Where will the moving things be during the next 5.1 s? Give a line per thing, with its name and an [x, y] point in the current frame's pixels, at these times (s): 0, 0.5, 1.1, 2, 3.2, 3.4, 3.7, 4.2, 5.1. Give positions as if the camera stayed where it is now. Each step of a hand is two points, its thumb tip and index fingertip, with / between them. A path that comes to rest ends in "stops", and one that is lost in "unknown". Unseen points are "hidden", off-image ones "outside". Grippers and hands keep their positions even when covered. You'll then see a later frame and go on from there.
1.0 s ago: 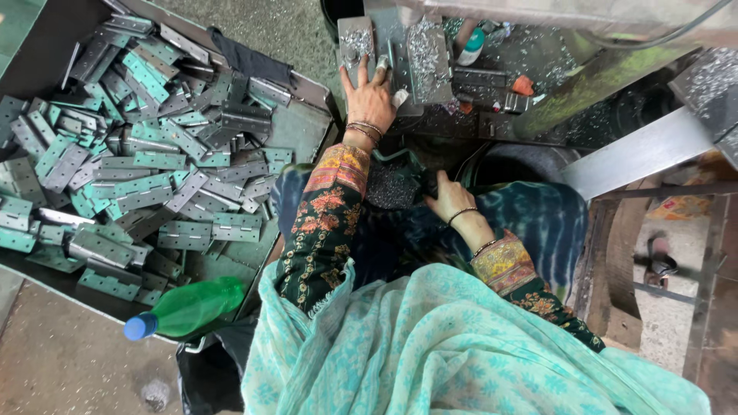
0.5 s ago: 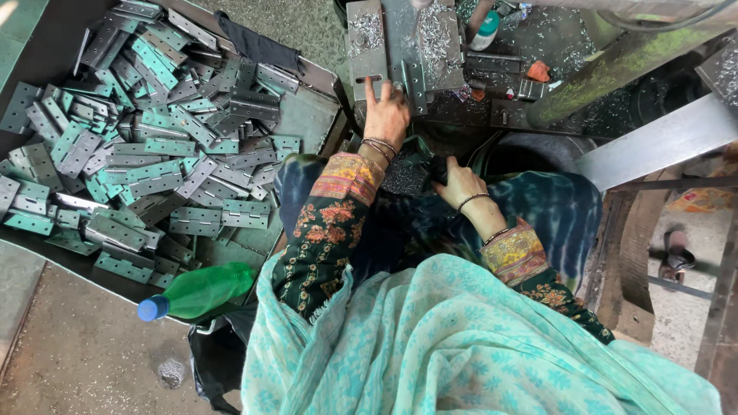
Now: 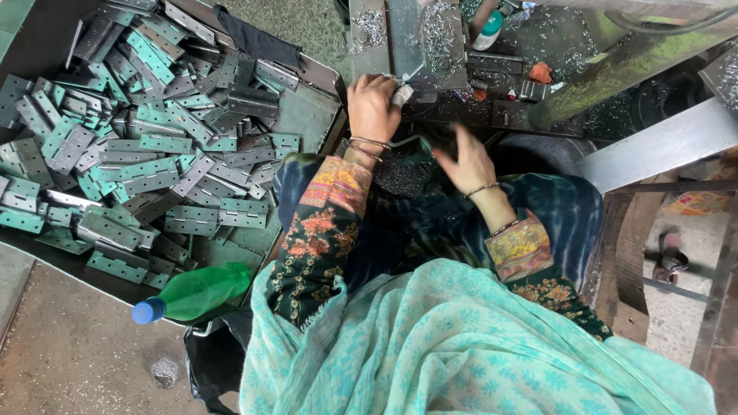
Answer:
steel hinge with holes: [409, 78] [413, 90] [408, 68] [401, 63] [395, 36] [393, 31] [392, 25] [381, 14] [333, 125]
left hand: [400, 96]/[398, 84] [386, 80]/[377, 54] [410, 98]/[393, 88] [395, 86]/[387, 73] [389, 68]/[386, 57] [393, 68]/[385, 57] [392, 76]/[384, 64] [390, 62]/[382, 47] [339, 149]/[330, 140]
right hand: [435, 150]/[456, 119] [436, 109]/[434, 94] [427, 145]/[428, 118] [423, 199]/[438, 171] [424, 196]/[439, 171] [420, 193]/[436, 169] [424, 190]/[440, 163] [415, 190]/[430, 165] [417, 157]/[403, 123]

